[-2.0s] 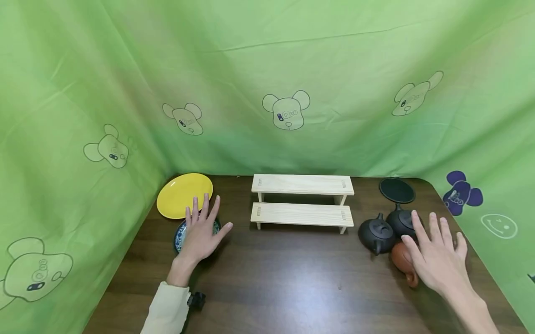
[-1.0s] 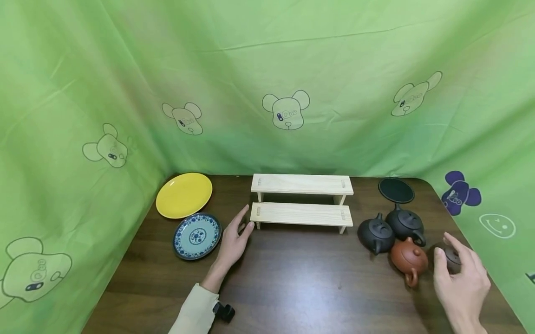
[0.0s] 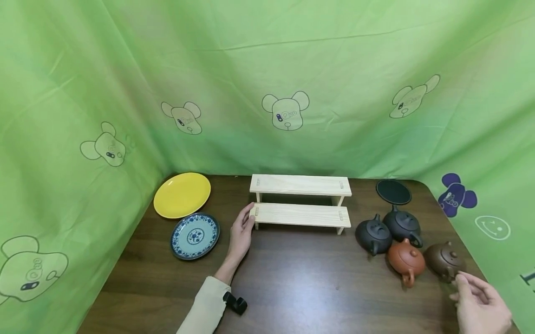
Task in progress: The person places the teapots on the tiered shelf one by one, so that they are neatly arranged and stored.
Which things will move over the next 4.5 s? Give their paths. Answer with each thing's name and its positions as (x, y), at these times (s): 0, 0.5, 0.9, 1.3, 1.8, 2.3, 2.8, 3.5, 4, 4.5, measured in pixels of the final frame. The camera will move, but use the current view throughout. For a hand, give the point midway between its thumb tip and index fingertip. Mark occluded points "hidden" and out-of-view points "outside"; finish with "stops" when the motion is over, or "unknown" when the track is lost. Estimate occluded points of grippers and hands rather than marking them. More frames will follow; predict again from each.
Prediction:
dark brown clay teapot: (444, 260) (444, 261) (444, 260) (444, 260) (444, 263) (449, 262) (456, 257) (417, 224) (383, 212) (351, 203)
right hand: (467, 276) (462, 279) (458, 278) (457, 280) (458, 280) (460, 279) (468, 278) (435, 249) (399, 234) (364, 221)

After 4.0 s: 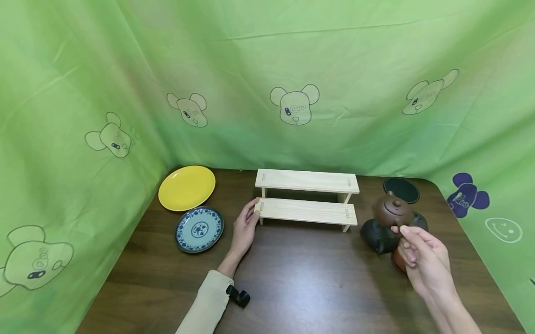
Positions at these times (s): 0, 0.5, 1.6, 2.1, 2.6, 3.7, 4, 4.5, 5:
dark brown clay teapot: (394, 212) (361, 203) (314, 185) (295, 180) (285, 178) (280, 172) stops
right hand: (409, 235) (373, 221) (321, 200) (298, 193) (287, 190) (279, 183) (279, 182) (280, 183) (286, 188)

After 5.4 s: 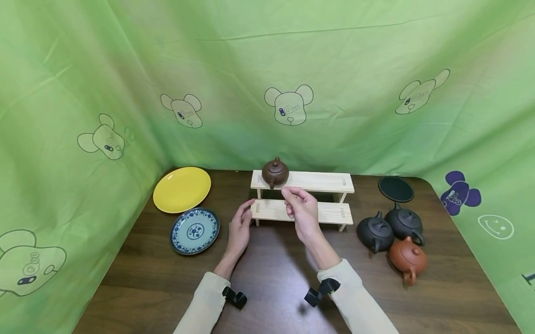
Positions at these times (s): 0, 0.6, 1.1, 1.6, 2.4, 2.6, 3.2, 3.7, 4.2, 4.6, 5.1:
right hand: (286, 191) (299, 199) (310, 208) (329, 219) (356, 238) (363, 243) (394, 257) (415, 269) (424, 280) (414, 283) (409, 282)

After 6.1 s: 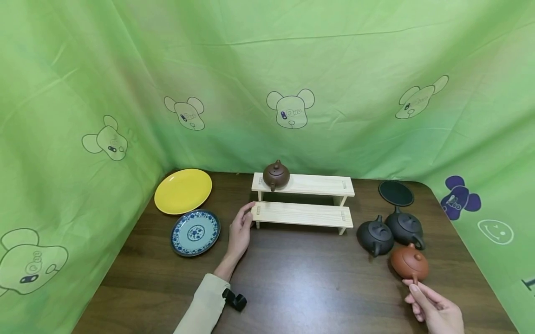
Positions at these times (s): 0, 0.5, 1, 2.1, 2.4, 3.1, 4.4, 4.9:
red-orange clay teapot: (410, 263) (418, 260) (411, 245) (374, 208) (366, 201) (351, 191) (336, 180) (334, 178)
right hand: (415, 285) (419, 283) (413, 269) (377, 230) (370, 222) (356, 209) (338, 195) (334, 192)

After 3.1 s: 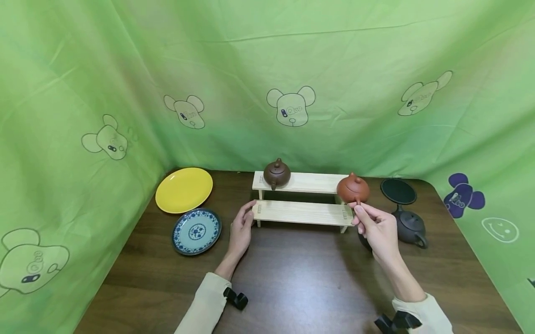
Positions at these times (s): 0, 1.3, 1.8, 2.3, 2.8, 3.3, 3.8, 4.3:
red-orange clay teapot: (353, 190) (337, 178) stops
right hand: (358, 207) (339, 194) (336, 191) (336, 191) (337, 191) (345, 195) (355, 207) (369, 226)

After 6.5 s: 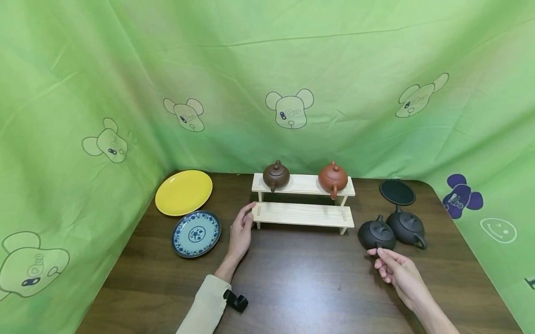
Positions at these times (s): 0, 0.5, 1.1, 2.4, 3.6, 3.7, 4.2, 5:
black clay teapot: (376, 236) (377, 239) (378, 237) (340, 241) (305, 222) (303, 221) (293, 219) (285, 213)
right hand: (377, 253) (380, 257) (383, 257) (349, 268) (307, 245) (304, 243) (292, 240) (280, 233)

